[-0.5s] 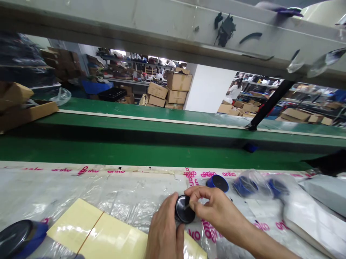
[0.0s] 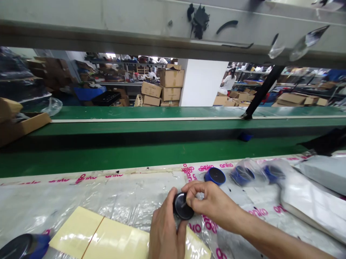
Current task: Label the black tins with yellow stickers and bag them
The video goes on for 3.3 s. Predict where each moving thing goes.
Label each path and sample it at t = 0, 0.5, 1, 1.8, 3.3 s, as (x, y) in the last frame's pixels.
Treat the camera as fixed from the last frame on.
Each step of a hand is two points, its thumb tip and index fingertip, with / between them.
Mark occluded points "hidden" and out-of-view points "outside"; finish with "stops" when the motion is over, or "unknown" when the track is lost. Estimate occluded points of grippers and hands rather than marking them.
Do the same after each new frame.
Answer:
right hand: (192, 203)/(191, 206) (192, 203)/(190, 205) (191, 202)/(189, 205) (194, 202)/(188, 205) (189, 227)/(179, 205)

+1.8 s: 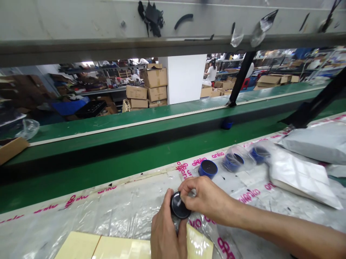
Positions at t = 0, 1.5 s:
right hand: (190, 201)/(184, 205) (187, 228)/(175, 208)

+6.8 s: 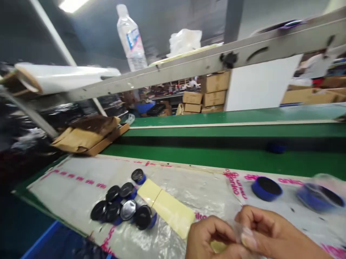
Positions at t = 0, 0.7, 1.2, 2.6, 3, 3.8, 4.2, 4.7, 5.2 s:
small clear plastic bag: (236, 229) (140, 208) (134, 197) (140, 216) (140, 215) (141, 216) (143, 219) (141, 219) (149, 214)
left hand: (247, 248)/(233, 239) (127, 217)/(129, 210) (130, 217)/(133, 213) (134, 236)/(137, 232) (134, 235)/(137, 224) (141, 238)/(139, 224) (150, 237)/(140, 226) (136, 229)/(140, 238) (149, 222)/(149, 234)
right hand: (240, 237)/(244, 239) (157, 198)/(153, 202) (151, 199)/(147, 202) (149, 216)/(149, 223) (144, 223)/(146, 214) (146, 237)/(138, 213) (156, 226)/(146, 213) (140, 223)/(150, 227) (154, 209)/(161, 215)

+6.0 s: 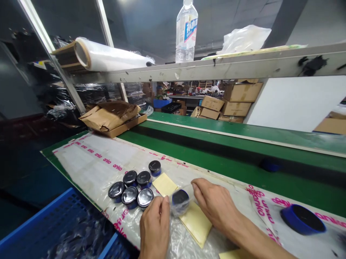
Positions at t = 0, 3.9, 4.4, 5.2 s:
black and blue round tin: (180, 201) hidden hidden (193, 172)
small clear plastic bag: (181, 199) hidden hidden (197, 169)
small clear plastic bag: hidden outside hidden (239, 234)
right hand: (195, 185)/(192, 186) outside unknown

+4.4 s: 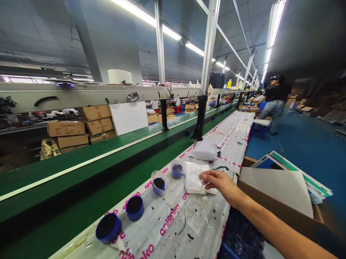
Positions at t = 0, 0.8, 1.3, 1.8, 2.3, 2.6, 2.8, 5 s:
small clear plastic bag: (201, 178) outside hidden hidden hidden hidden hidden hidden

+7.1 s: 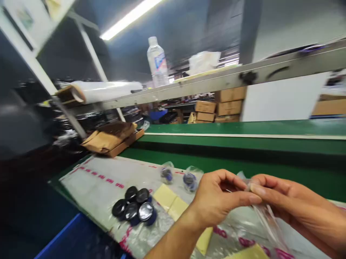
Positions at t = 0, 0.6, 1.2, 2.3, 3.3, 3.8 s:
small clear plastic bag: (261, 212) (138, 196) (144, 207) (142, 204) (145, 207) (147, 213)
left hand: (272, 204)/(244, 191) (127, 203)/(129, 201) (133, 226)/(134, 221) (131, 228)/(135, 225) (136, 233)/(140, 229) (139, 232)/(138, 224)

